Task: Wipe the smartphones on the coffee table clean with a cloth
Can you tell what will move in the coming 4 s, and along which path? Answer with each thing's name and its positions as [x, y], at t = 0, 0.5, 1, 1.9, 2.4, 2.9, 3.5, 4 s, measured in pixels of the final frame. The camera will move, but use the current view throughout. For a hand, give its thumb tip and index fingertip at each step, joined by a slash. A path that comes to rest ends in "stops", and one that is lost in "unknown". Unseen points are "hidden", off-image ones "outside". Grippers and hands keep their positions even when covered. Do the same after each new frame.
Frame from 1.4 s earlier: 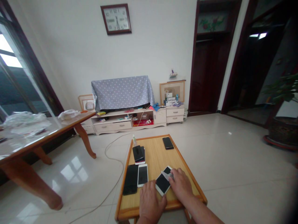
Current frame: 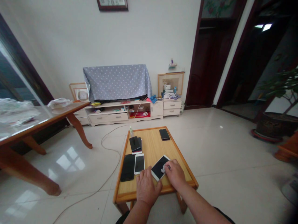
small gray cleaning cloth: [165, 168] [162, 167] [162, 165] [154, 167] [161, 157] [160, 158] [157, 166] [165, 163]
right hand: [167, 166]/[166, 167] [164, 169]/[162, 171] [161, 168]/[161, 168] [156, 166]/[156, 170] [162, 158]/[162, 161] [162, 159]/[161, 163] [160, 168]/[160, 170] [167, 165]/[167, 166]

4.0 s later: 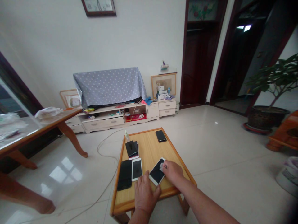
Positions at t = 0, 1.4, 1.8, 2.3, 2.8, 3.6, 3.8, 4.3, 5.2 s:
small gray cleaning cloth: [162, 167] [162, 173] [158, 180] [150, 176] [151, 173] [151, 176] [150, 176] [153, 168] [162, 160]
right hand: [164, 169]/[164, 170] [164, 175]/[164, 174] [162, 181]/[161, 180] [153, 177]/[154, 177] [154, 172]/[154, 174] [155, 175]/[152, 177] [153, 175]/[152, 177] [154, 174]/[151, 168] [163, 167]/[160, 160]

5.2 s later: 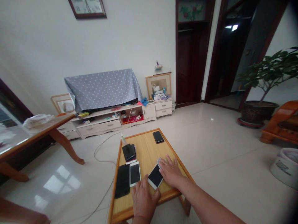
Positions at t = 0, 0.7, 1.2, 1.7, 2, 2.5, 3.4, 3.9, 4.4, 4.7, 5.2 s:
small gray cleaning cloth: [160, 162] [151, 178] [153, 178] [152, 180] [163, 166] [166, 168] [166, 167] [167, 168] [167, 169] [167, 169] [162, 175]
right hand: [161, 170]/[158, 162] [154, 182]/[150, 173] [152, 185]/[148, 177] [153, 187]/[149, 180] [161, 175]/[161, 169] [163, 176]/[163, 170] [164, 175]/[164, 171] [167, 173]/[165, 169] [167, 175]/[165, 172] [167, 175]/[165, 172] [161, 184]/[159, 182]

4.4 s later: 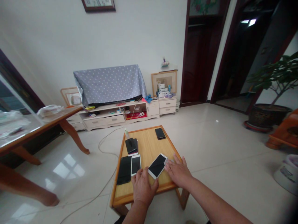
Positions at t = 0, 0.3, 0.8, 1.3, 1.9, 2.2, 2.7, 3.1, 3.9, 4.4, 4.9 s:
small gray cleaning cloth: [167, 162] [166, 162] [162, 167] [151, 172] [149, 169] [152, 171] [159, 156] [157, 157] [151, 169] [153, 170] [161, 166]
right hand: [166, 167]/[164, 164] [166, 167]/[164, 165] [160, 174]/[158, 173] [150, 179]/[148, 173] [147, 176]/[145, 173] [152, 176]/[148, 175] [157, 162]/[156, 158] [156, 163]/[153, 159] [153, 175]/[149, 167] [156, 175]/[152, 168] [162, 172]/[159, 167]

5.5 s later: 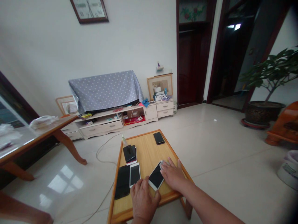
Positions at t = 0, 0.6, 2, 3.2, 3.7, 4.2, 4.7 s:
small gray cleaning cloth: [162, 164] [161, 165] [158, 171] [158, 177] [158, 177] [148, 184] [156, 179]
left hand: [155, 191]/[149, 178] [155, 191]/[148, 178] [154, 194]/[148, 181] [152, 195]/[147, 183] [145, 193]/[144, 183] [129, 199]/[130, 188] [128, 204]/[129, 189]
right hand: [162, 170]/[161, 165] [160, 173]/[158, 166] [159, 180]/[155, 176] [162, 188]/[155, 182] [160, 186]/[154, 182] [145, 181]/[143, 179] [134, 182]/[135, 183]

